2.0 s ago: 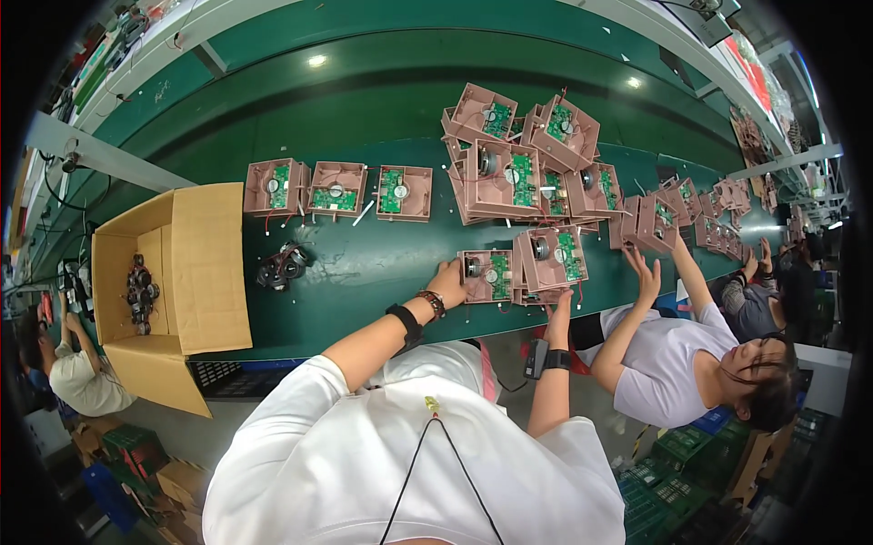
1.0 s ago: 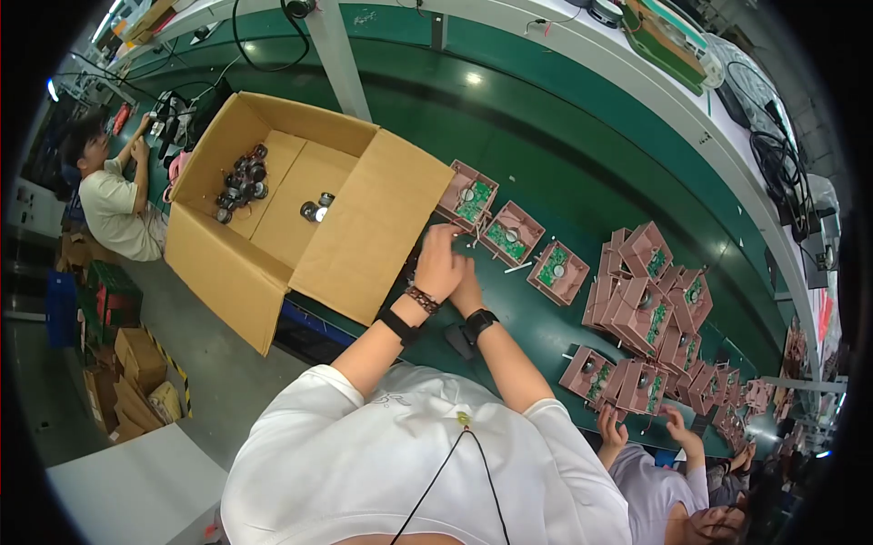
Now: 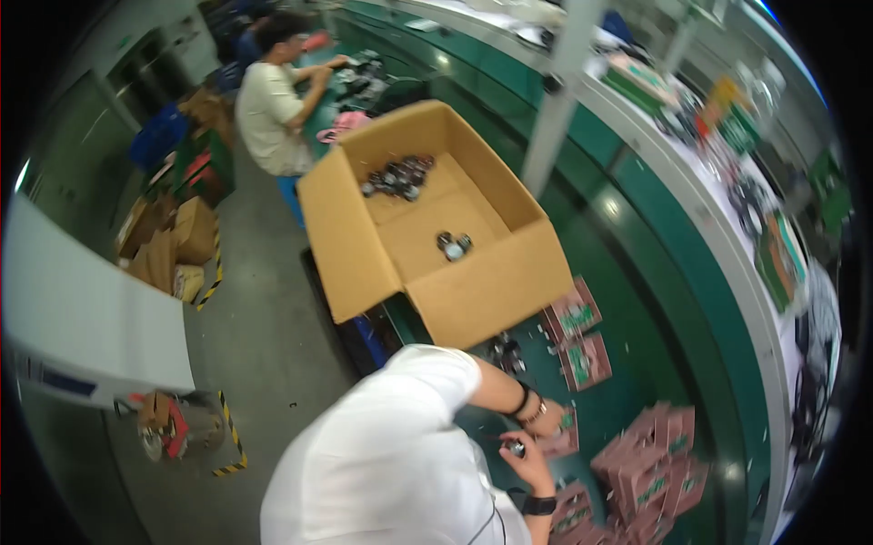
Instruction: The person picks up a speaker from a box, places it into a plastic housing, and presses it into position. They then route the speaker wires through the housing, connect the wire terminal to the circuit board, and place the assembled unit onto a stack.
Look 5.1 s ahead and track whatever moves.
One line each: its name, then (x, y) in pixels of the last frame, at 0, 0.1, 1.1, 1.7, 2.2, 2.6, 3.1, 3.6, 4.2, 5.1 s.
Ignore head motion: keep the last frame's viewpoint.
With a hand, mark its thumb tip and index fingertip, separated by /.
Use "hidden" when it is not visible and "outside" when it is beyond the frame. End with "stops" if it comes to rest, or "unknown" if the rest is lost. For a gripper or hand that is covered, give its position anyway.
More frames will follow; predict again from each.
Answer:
pink plastic housing with circuit board: (559, 431) (553, 433) (534, 446) (534, 446) (518, 438) stops
round black speaker with wires: (517, 448) (525, 462) (556, 448) (547, 443) (520, 434) (515, 425) stops
left hand: (538, 431)/(539, 428) (530, 436)/(530, 433) (543, 430)/(559, 428) (540, 455)/(558, 435) (492, 433)/(507, 397) (492, 438)/(507, 409) (493, 440)/(510, 411) (491, 440)/(509, 411) (491, 439)/(508, 412) (511, 421)/(515, 404)
right hand: (500, 450)/(505, 434) (508, 467)/(514, 448) (546, 454)/(574, 441) (531, 457)/(559, 447) (510, 442)/(531, 430) (509, 436)/(527, 423) stops

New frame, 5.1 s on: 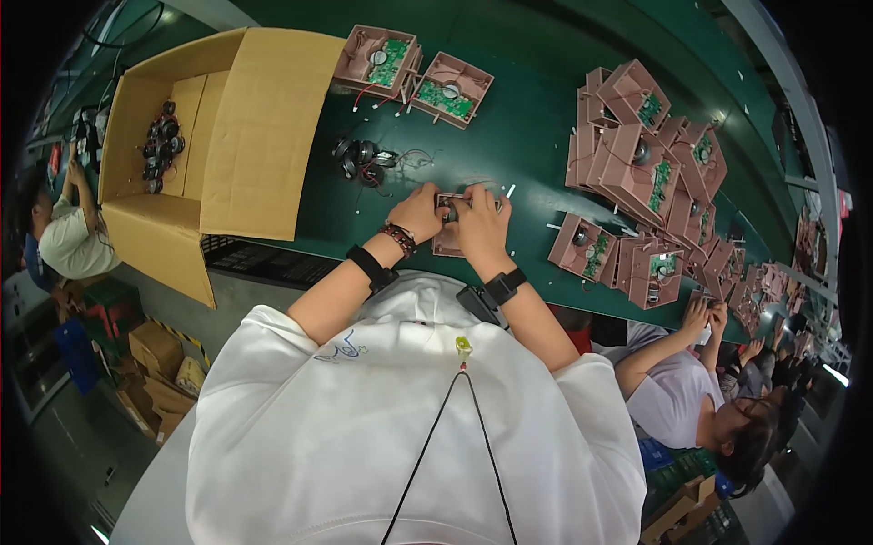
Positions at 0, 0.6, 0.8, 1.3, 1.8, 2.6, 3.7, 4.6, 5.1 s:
pink plastic housing with circuit board: (461, 226) (464, 230) (465, 231) (466, 233) (469, 233) (463, 228) (463, 227) (463, 226) (520, 242)
round black speaker with wires: (449, 213) hidden hidden hidden hidden (448, 215) (450, 215) (449, 213) (507, 225)
left hand: (445, 211)/(434, 192) (479, 207)/(478, 198) (477, 203)/(473, 198) (480, 208)/(474, 204) (480, 207)/(474, 208) (439, 205)/(427, 184) (441, 229)/(434, 201) (441, 230)/(433, 204) (486, 248)/(490, 205)
right hand: (456, 226)/(459, 206) (488, 228)/(496, 217) (486, 220)/(494, 213) (488, 215)/(494, 210) (489, 214)/(493, 210) (490, 212)/(494, 207) (482, 210)/(484, 208) (482, 209)/(491, 188) (529, 262)/(545, 244)

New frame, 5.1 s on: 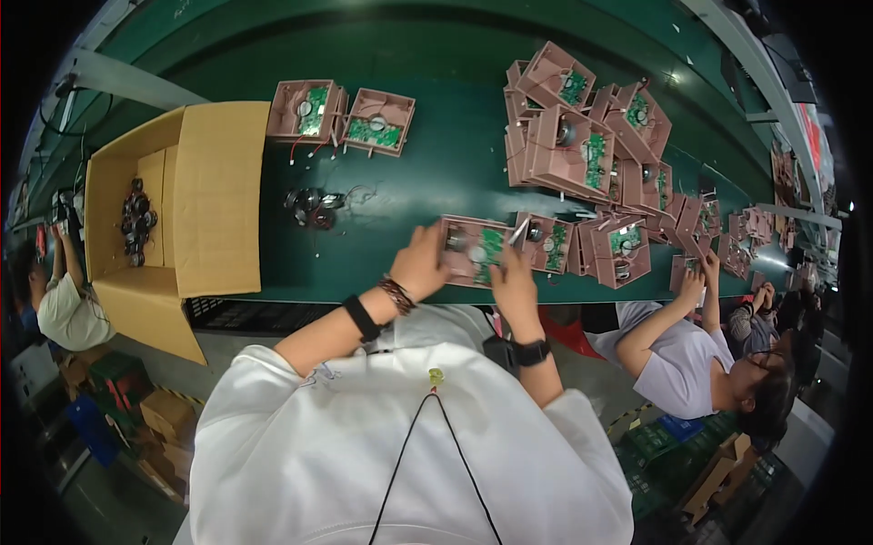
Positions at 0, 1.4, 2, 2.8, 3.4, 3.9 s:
pink plastic housing with circuit board: (475, 252) (551, 240) stops
pink plastic housing with circuit board: (378, 121) (406, 211) (396, 215) (396, 215) (407, 213) (406, 242)
round black speaker with wires: (456, 238) hidden (542, 226) stops
round black speaker with wires: hidden (341, 193) (368, 212) (412, 264) (436, 214) (435, 214)
left hand: (445, 264)/(440, 223) (349, 197)/(335, 194) (348, 197)/(376, 199) (408, 242)/(416, 251) (385, 193)/(389, 180) (383, 238)/(393, 212)
right hand: (492, 269)/(505, 248) (414, 212)/(419, 189) (370, 222)/(368, 181) (411, 282)/(410, 247) (430, 229)/(443, 205) (433, 228)/(448, 207)

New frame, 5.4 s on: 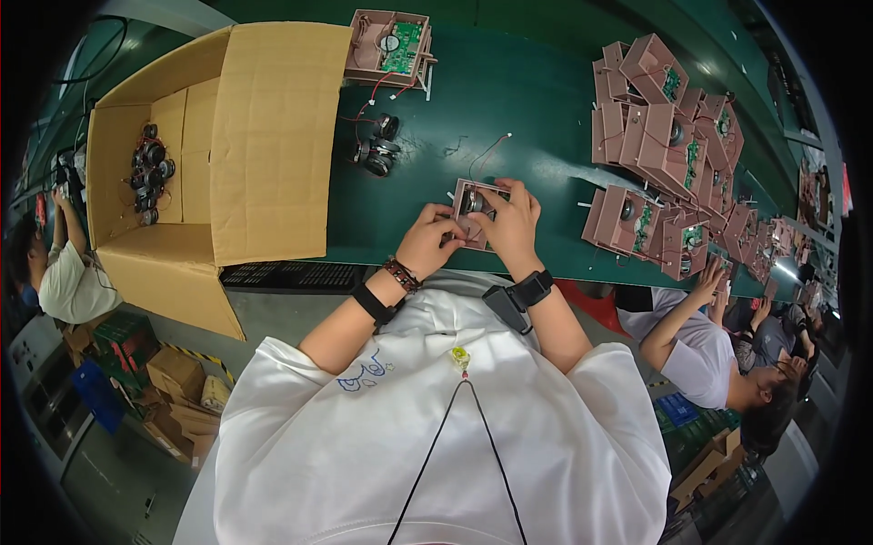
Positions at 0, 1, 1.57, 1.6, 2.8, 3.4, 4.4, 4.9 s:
round black speaker with wires: (476, 202) (473, 201) (472, 199) (472, 197) (472, 196) (461, 192) (469, 197) (469, 196)
left hand: (459, 244)/(459, 238) (458, 242)/(459, 235) (460, 241)/(458, 235) (461, 241)/(458, 235) (459, 239)/(458, 232) (462, 196)/(452, 178) (474, 148)/(473, 141) (486, 175)/(483, 175)
right hand: (475, 218)/(482, 192) (476, 216)/(481, 192) (474, 211)/(481, 189) (475, 211)/(481, 189) (474, 210)/(477, 187) (470, 207)/(475, 185) (505, 183)/(513, 167) (506, 175)/(511, 166)

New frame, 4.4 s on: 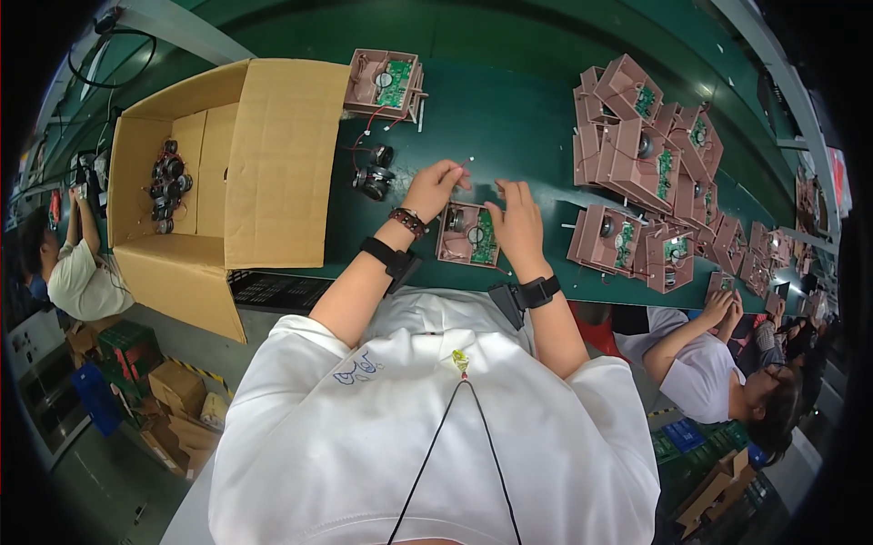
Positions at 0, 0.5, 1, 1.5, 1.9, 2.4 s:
left hand: (462, 174)/(462, 168) (472, 198)/(470, 198) (473, 203)/(471, 195) (451, 230)/(439, 204) stops
right hand: (490, 206)/(497, 190) (489, 197)/(493, 189) (490, 210)/(493, 204) (486, 220)/(488, 214) stops

